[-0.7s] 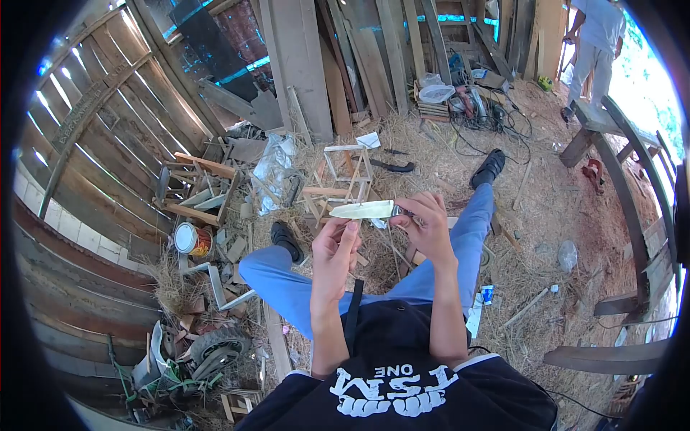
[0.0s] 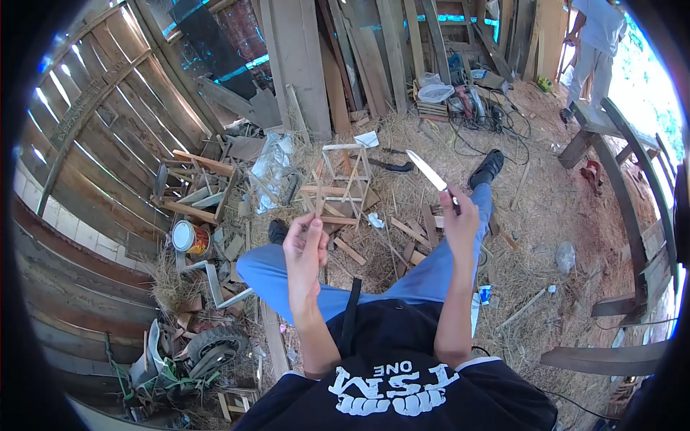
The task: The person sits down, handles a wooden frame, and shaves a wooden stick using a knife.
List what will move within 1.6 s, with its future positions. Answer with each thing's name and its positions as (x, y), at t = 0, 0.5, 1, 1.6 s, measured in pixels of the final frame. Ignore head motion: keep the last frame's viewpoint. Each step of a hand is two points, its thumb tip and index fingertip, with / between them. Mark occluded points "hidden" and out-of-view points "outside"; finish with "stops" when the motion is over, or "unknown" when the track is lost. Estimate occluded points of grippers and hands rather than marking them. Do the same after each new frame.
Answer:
knife with dark handle: (434, 179) (375, 192) (348, 213) (360, 220)
thin wooden stick: (319, 207) (349, 206) (343, 201) (336, 211)
left hand: (317, 220)/(320, 216) (345, 222)/(348, 216) (343, 221)/(347, 215) (351, 226)/(356, 222)
right hand: (444, 194)/(451, 189) (391, 202)/(385, 204) (364, 228)/(372, 209) (372, 234)/(380, 213)

